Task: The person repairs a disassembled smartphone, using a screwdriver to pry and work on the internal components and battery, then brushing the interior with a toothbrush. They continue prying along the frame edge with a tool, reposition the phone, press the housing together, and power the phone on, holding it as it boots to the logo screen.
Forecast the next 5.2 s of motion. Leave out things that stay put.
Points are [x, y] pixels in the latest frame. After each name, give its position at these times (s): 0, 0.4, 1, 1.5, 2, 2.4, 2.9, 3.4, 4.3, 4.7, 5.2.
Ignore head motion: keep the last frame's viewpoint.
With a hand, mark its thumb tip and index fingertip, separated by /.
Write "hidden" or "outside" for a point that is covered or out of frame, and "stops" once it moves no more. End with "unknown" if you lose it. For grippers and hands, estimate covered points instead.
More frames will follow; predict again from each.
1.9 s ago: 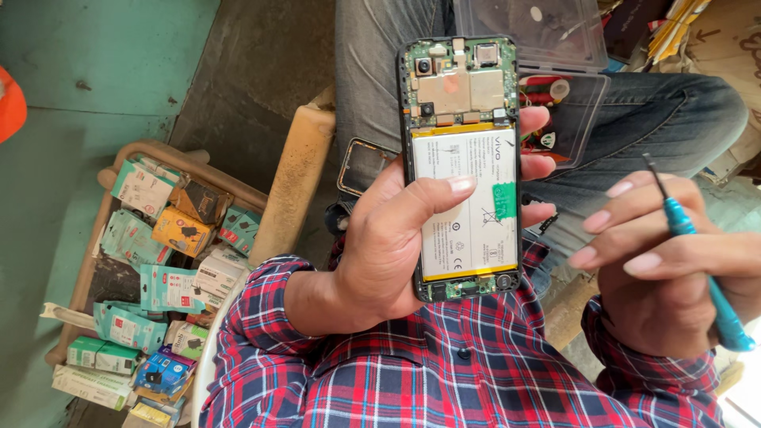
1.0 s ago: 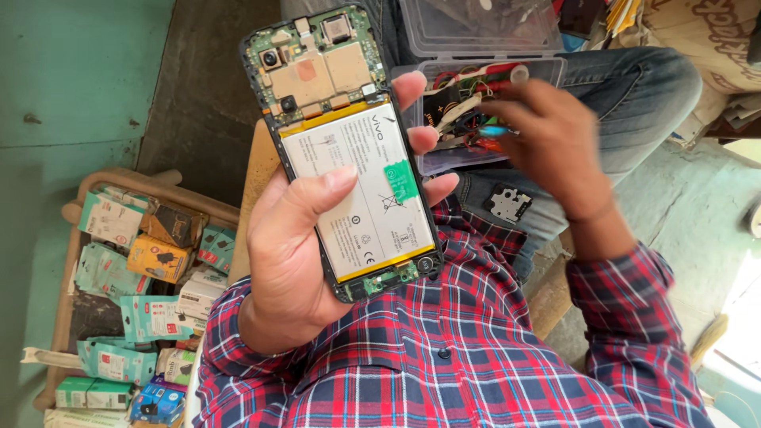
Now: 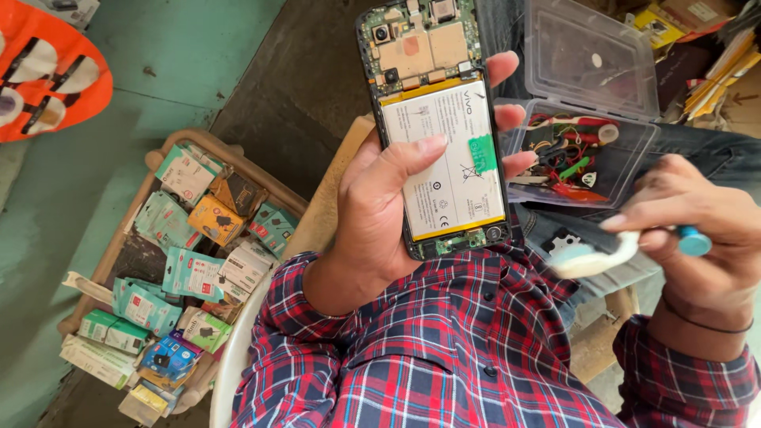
opened Vivo smartphone: [434, 125] [446, 128] [451, 130] [455, 131] [464, 132] [469, 133] [476, 136] [471, 137] [478, 140] stops
blue-handled screwdriver: [690, 239] [638, 228] [586, 255] [641, 254] [650, 257] [631, 258] [627, 258] [664, 259] [678, 252] [652, 256] [666, 260]
white toothbrush: [618, 253] [551, 231] [509, 253] [557, 254] [564, 258] [551, 256] [546, 258] [575, 260] [590, 252] [569, 254] [585, 264]
left hand: [435, 143]/[465, 61] [449, 153]/[478, 67] [453, 156]/[488, 66] [458, 159]/[497, 65] [463, 164]/[507, 69] [470, 165]/[515, 69] [483, 158]/[530, 77] [476, 162]/[523, 72] [482, 165]/[526, 87] stops
right hand: [635, 235]/[627, 218] [586, 235]/[569, 203] [578, 249]/[552, 205] [634, 253]/[609, 220] [609, 255]/[593, 224] [604, 256]/[597, 221] [637, 273]/[600, 222] [593, 250]/[583, 212] [602, 245]/[593, 208] [620, 253]/[605, 215] [631, 271]/[608, 230]

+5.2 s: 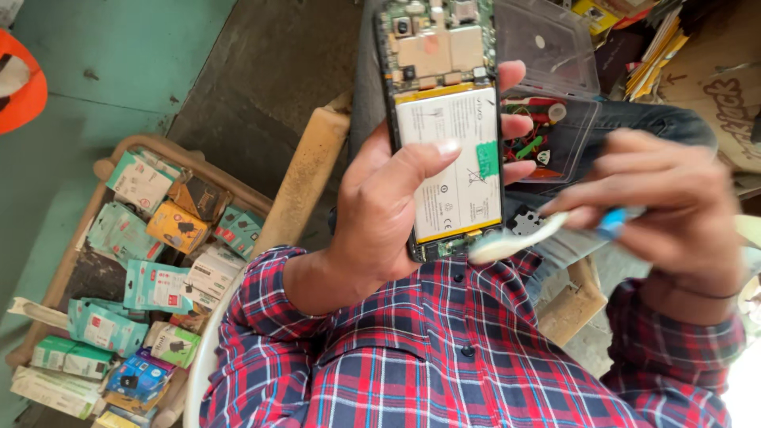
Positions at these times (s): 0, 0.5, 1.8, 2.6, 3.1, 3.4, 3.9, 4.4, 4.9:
opened Vivo smartphone: [442, 125] [449, 131] [449, 130] [445, 128] [444, 129] [454, 131] [457, 134] stops
blue-handled screwdriver: [614, 222] [665, 230] [615, 208] [685, 181] [616, 213] [614, 217] [582, 223] [589, 221] [617, 223]
white toothbrush: [545, 231] [597, 236] [550, 210] [616, 170] [547, 213] [543, 220] [519, 232] [521, 224] [548, 229]
left hand: [446, 144]/[484, 75] [443, 127]/[486, 59] [448, 136]/[490, 68] [439, 125]/[477, 61] [445, 134]/[487, 67] [451, 138]/[496, 71] [453, 131]/[497, 69] [462, 137]/[503, 72] [462, 139]/[506, 72]
right hand: [586, 235]/[564, 201] [601, 212]/[612, 188] [574, 207]/[558, 175] [621, 165]/[610, 152] [560, 211]/[553, 191] [565, 219]/[555, 194] [556, 223]/[546, 200] [550, 214]/[546, 190] [567, 229]/[560, 205]

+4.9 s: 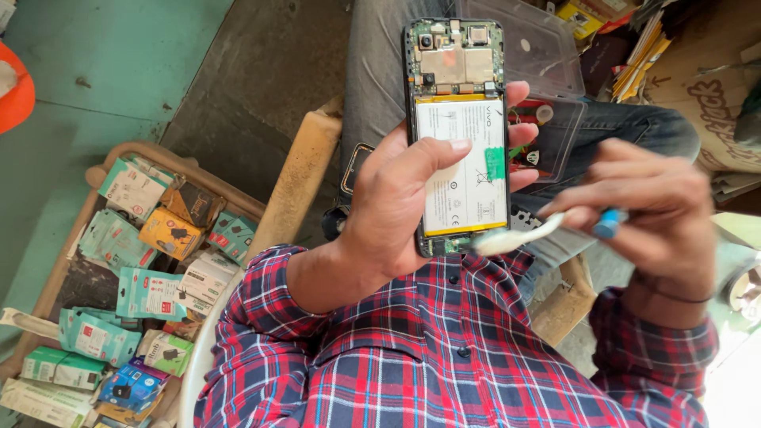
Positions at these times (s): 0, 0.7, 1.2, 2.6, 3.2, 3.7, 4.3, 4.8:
opened Vivo smartphone: [458, 137] [465, 134] [484, 136] [464, 129] [463, 129] [472, 129] [472, 133] [476, 136]
blue-handled screwdriver: [609, 222] [646, 249] [704, 218] [678, 253] [565, 329] [520, 324] [511, 328] [511, 329]
white toothbrush: [542, 229] [574, 277] [674, 215] [693, 221] [554, 324] [489, 317] [475, 315] [478, 315]
left hand: [457, 142]/[499, 77] [462, 149]/[509, 86] [480, 157]/[534, 76] [459, 142]/[502, 80] [464, 142]/[500, 80] [473, 155]/[504, 84] [474, 161]/[501, 95] [477, 162]/[504, 94]
right hand: [561, 229]/[554, 205] [601, 257]/[575, 233] [676, 219]/[649, 220] [662, 255]/[640, 244] [481, 270]/[509, 251] [497, 281]/[482, 252] [497, 267]/[478, 255] [497, 268]/[481, 258]

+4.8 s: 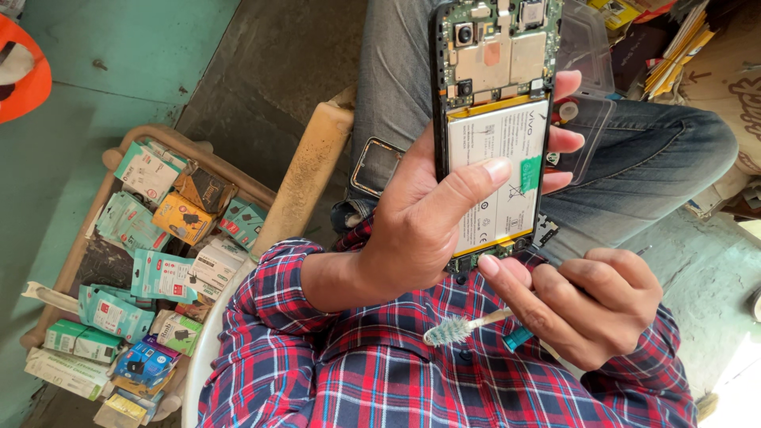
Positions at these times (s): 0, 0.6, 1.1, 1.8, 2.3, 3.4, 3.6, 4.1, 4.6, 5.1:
opened Vivo smartphone: [496, 133] [495, 137] [506, 139] [504, 144] [500, 146] [503, 148] [504, 148] [500, 149] [501, 155] [504, 155]
blue-handled screwdriver: [521, 335] [523, 337] [528, 341] [534, 346] [546, 344] [548, 342] [549, 343] [545, 342] [567, 335] [552, 341]
white toothbrush: [487, 319] [489, 320] [495, 323] [500, 329] [507, 328] [511, 325] [511, 325] [505, 323] [534, 312] [522, 317]
left hand: [496, 162]/[529, 90] [496, 168]/[529, 79] [506, 176]/[535, 72] [504, 169]/[539, 93] [504, 152]/[540, 97] [506, 154]/[536, 96] [507, 154]/[537, 95] [505, 157]/[532, 101] [505, 163]/[538, 104] [508, 167]/[541, 108]
right hand: [510, 271]/[493, 260] [517, 277]/[496, 263] [519, 276]/[502, 263] [518, 291]/[505, 269] [535, 301]/[508, 262] [532, 300]/[510, 259] [532, 299]/[509, 256] [534, 302]/[508, 256] [511, 283]/[537, 243] [514, 278]/[530, 254]

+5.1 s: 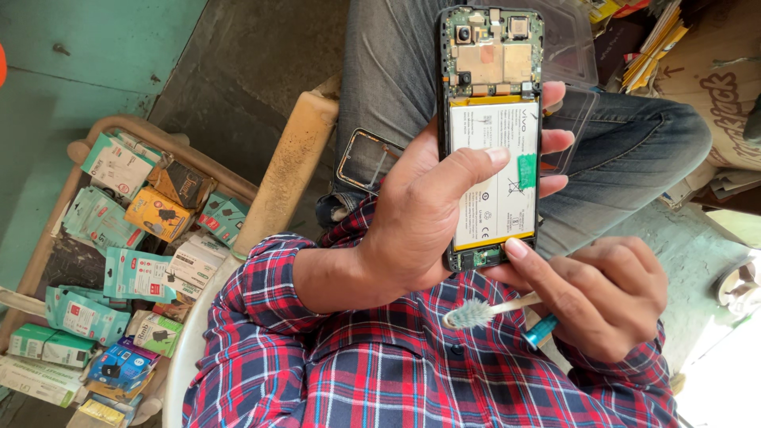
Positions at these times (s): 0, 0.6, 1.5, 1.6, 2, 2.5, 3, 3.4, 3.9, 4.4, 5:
opened Vivo smartphone: [491, 139] [488, 140] [477, 140] [480, 140] [478, 137] [475, 138] [480, 139] [481, 138] [477, 133] [453, 141] [425, 142]
blue-handled screwdriver: [542, 329] [527, 327] [532, 318] [532, 317] [510, 314] [506, 309] [539, 321] [525, 324] [579, 321] [580, 205] [504, 154]
white toothbrush: [511, 306] [497, 304] [498, 298] [498, 297] [481, 291] [478, 287] [506, 300] [494, 302] [555, 303] [550, 191] [489, 131]
left hand: [495, 150]/[528, 89] [492, 158]/[520, 88] [482, 156]/[512, 86] [482, 158]/[514, 87] [482, 156]/[518, 88] [477, 159]/[517, 93] [481, 158]/[522, 87] [483, 157]/[523, 86] [476, 156]/[519, 89] [453, 165]/[501, 95] [432, 169]/[466, 102]
right hand: [503, 267]/[519, 242] [503, 266]/[514, 245] [518, 263]/[508, 241] [522, 262]/[506, 241] [528, 270]/[500, 241] [522, 264]/[494, 241] [511, 261]/[526, 249] [526, 265]/[510, 254] [510, 287]/[550, 246] [535, 191]/[551, 191] [506, 168]/[504, 139]

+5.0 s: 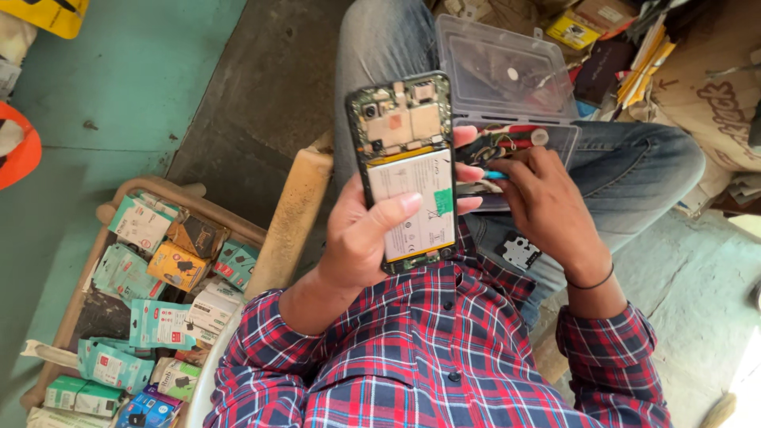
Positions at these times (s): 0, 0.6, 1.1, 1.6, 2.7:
opened Vivo smartphone: [404, 174] [425, 168] [436, 188] [471, 210] [546, 234]
blue-handled screwdriver: [495, 175] [494, 186] [494, 195] stops
left hand: [413, 198]/[440, 134] [430, 200]/[438, 128] [419, 190]/[470, 169] [448, 209]/[492, 187] [522, 215]/[544, 213]
right hand: [499, 188]/[493, 161] [484, 188]/[485, 169] [514, 213]/[519, 189] [530, 209]/[567, 115] [644, 215]/[633, 187]

